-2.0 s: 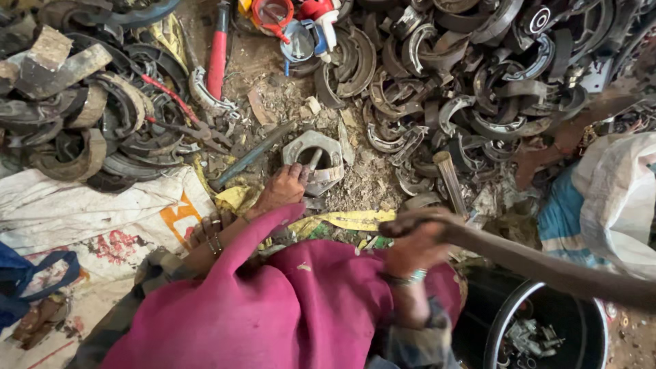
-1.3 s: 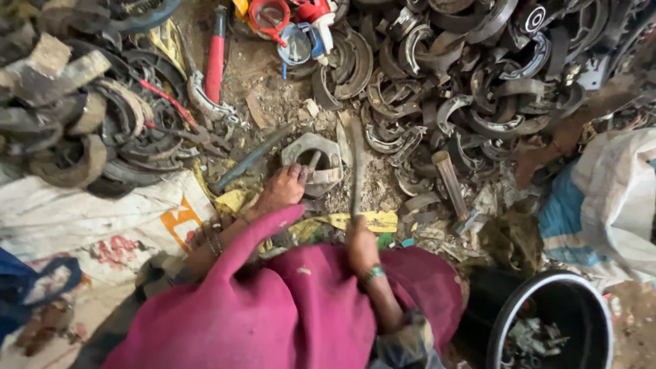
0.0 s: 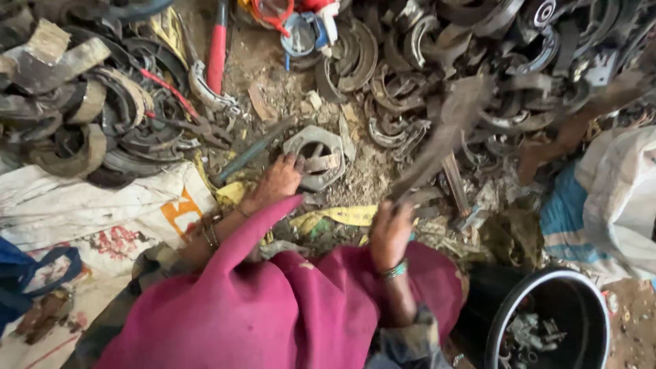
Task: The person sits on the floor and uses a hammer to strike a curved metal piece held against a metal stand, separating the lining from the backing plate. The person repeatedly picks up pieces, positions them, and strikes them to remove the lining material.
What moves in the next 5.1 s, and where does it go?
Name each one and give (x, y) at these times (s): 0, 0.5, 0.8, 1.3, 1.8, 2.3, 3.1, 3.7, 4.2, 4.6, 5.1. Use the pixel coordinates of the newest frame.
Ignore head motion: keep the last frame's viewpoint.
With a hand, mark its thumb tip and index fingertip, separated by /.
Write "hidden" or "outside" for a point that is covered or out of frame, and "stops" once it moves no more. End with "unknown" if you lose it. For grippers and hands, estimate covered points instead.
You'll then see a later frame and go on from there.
curved machete-like blade: (436, 149) (371, 173) (381, 174) (373, 177) (376, 183) (391, 210) stops
curved brake shoe with lining: (319, 164) (314, 171) (310, 180) (306, 178) (313, 171) (308, 240) (371, 233) (366, 231) (378, 232) stops
left hand: (297, 195)/(295, 167) (293, 186)/(290, 168) (289, 191)/(291, 167) (292, 196)/(293, 170) (301, 183)/(297, 168) (302, 258)/(293, 228) (369, 232)/(363, 221) (365, 215)/(358, 204) (374, 247)/(364, 213) (368, 244)/(357, 226) (367, 239)/(363, 231)
right hand: (384, 213)/(387, 212) (353, 223)/(361, 223) (361, 213)/(368, 210) (356, 213)/(363, 213) (363, 217)/(372, 209) (337, 241)/(321, 214) (399, 236)/(386, 214) (396, 238)/(383, 217) (406, 234)/(394, 213) (405, 237)/(390, 216) (399, 236)/(388, 216)

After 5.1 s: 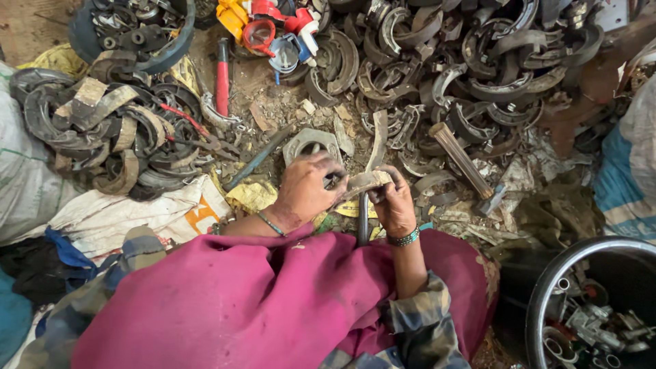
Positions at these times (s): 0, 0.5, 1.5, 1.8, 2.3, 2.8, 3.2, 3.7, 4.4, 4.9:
curved machete-like blade: (375, 159) (375, 159) (375, 159) (375, 159) (369, 155) (363, 139) (347, 148) (357, 141) (375, 126) (342, 152)
curved brake shoe with lining: (363, 181) (358, 185) (353, 172) (327, 150) (329, 152) (327, 165) (328, 165) (324, 162) (326, 154) (329, 166)
left hand: (346, 181)/(342, 174) (358, 201)/(355, 174) (345, 190)/(338, 168) (326, 167)/(316, 147) (321, 168)/(317, 146) (311, 176)/(314, 157) (308, 180)/(313, 160) (303, 183)/(308, 156) (304, 182)/(307, 154) (307, 185)/(311, 162)
right hand: (390, 185)/(380, 170) (371, 193)/(362, 177) (382, 174)/(373, 163) (365, 202)/(382, 198) (357, 208)/(369, 206) (356, 209)/(361, 206) (354, 207)/(363, 201) (359, 202)/(369, 198) (369, 197)/(378, 190) (359, 212)/(368, 204)

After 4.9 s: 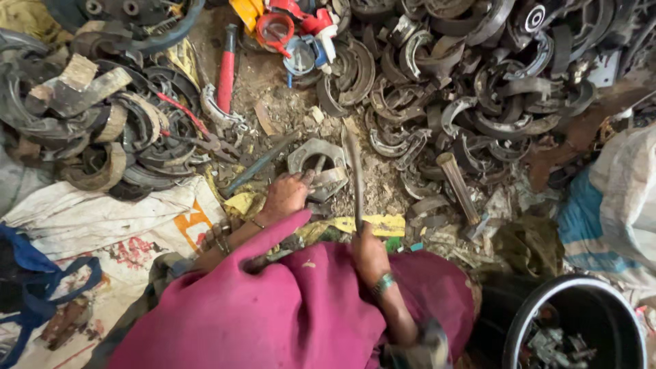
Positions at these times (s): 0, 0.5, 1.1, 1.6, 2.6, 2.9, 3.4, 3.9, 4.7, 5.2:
curved machete-like blade: (357, 179) (348, 173) (396, 164) (365, 173) (393, 181) (367, 167) (394, 177) (357, 163) (402, 176) (351, 164)
left hand: (303, 196)/(309, 172) (313, 207)/(312, 174) (309, 207)/(307, 171) (303, 202)/(305, 173) (314, 202)/(311, 199) (312, 203)/(310, 200) (316, 205)/(311, 201) (315, 207)/(311, 202) (313, 205)/(310, 204) (314, 203)/(314, 199)
right hand: (355, 229)/(364, 221) (352, 225)/(361, 216) (380, 221)/(392, 210) (355, 223)/(364, 221) (358, 220)/(371, 214) (354, 220)/(366, 213) (360, 218)/(372, 214) (356, 216)/(365, 215) (362, 214)/(374, 208) (356, 216)/(366, 212)

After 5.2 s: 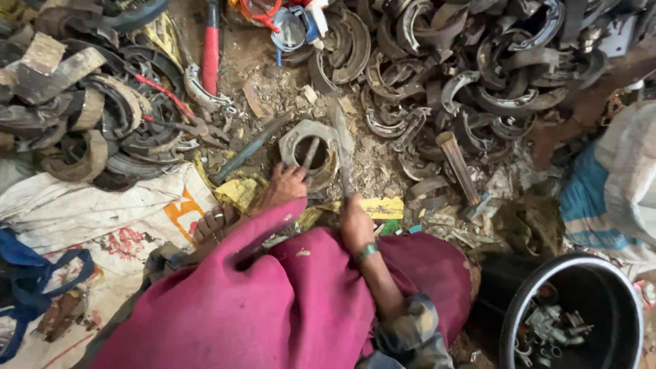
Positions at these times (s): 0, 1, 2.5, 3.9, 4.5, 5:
curved machete-like blade: (343, 154) (395, 174) (351, 163) (356, 157) (397, 157) (412, 188)
curved brake shoe with lining: (327, 172) (334, 159) stops
left hand: (306, 193)/(306, 188) (318, 183)/(322, 168) (319, 192)/(316, 192) (323, 187)/(315, 189) (317, 187)/(312, 187) (315, 189)/(309, 192)

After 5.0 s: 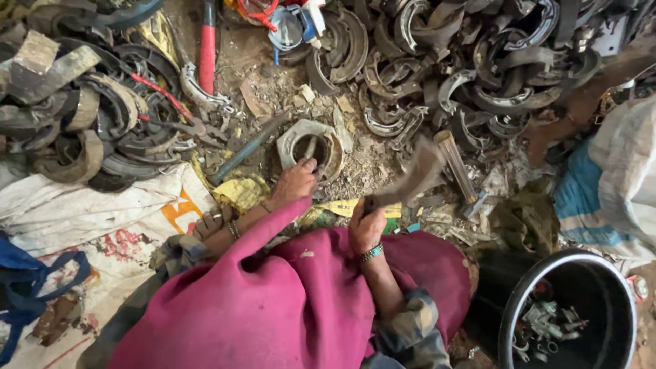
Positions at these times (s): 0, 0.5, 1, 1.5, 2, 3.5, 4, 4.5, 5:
curved machete-like blade: (408, 184) (389, 165) (360, 156) (346, 159) (351, 155) (350, 165) (348, 168) (346, 164) (341, 156)
curved brake shoe with lining: (334, 156) (333, 158) (331, 157) (332, 149) (331, 150) (310, 135) (318, 159) (319, 174) (313, 158)
left hand: (311, 188)/(305, 190) (312, 190)/(307, 186) (315, 187)/(319, 172) (320, 184)/(320, 180) (319, 182)/(318, 179) (298, 140)/(295, 122) (310, 180)/(301, 152) (323, 176)/(321, 167) (320, 161)/(319, 155)
right hand: (355, 199)/(362, 199) (352, 199)/(363, 195) (346, 201)/(355, 197) (341, 203)/(351, 201) (342, 203)/(347, 201) (335, 208)/(342, 207) (336, 208)/(345, 203) (348, 216)/(358, 209) (349, 209)/(360, 202)

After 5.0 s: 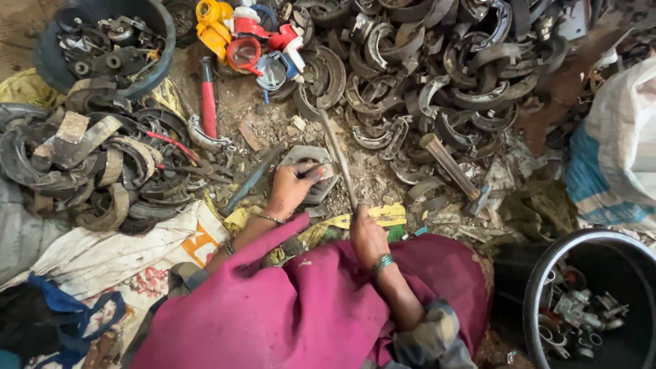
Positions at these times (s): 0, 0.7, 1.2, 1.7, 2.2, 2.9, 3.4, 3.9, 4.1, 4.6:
curved machete-like blade: (342, 166) (388, 143) (357, 148) (369, 150) (373, 167) (467, 139) (370, 168) (354, 180) (353, 177) (362, 165)
curved brake shoe with lining: (316, 171) (321, 159) (321, 162) (326, 161) (323, 163) (312, 160) (302, 157) (322, 168) (324, 176) (324, 174)
left hand: (322, 172)/(322, 167) (309, 166)/(311, 163) (309, 165)/(306, 163) (315, 167)/(316, 163) (314, 166)/(313, 162) (297, 165)/(298, 163) (290, 168)/(289, 167) (310, 177)/(307, 171) (318, 193)/(312, 183) (312, 204)/(314, 185)
right hand: (357, 214)/(367, 206) (376, 207)/(385, 201) (357, 217)/(367, 208) (365, 220)/(374, 215) (365, 224)/(374, 218) (393, 203)/(405, 198) (362, 223)/(375, 210) (349, 222)/(357, 216) (349, 221)/(357, 215) (353, 220)/(364, 206)

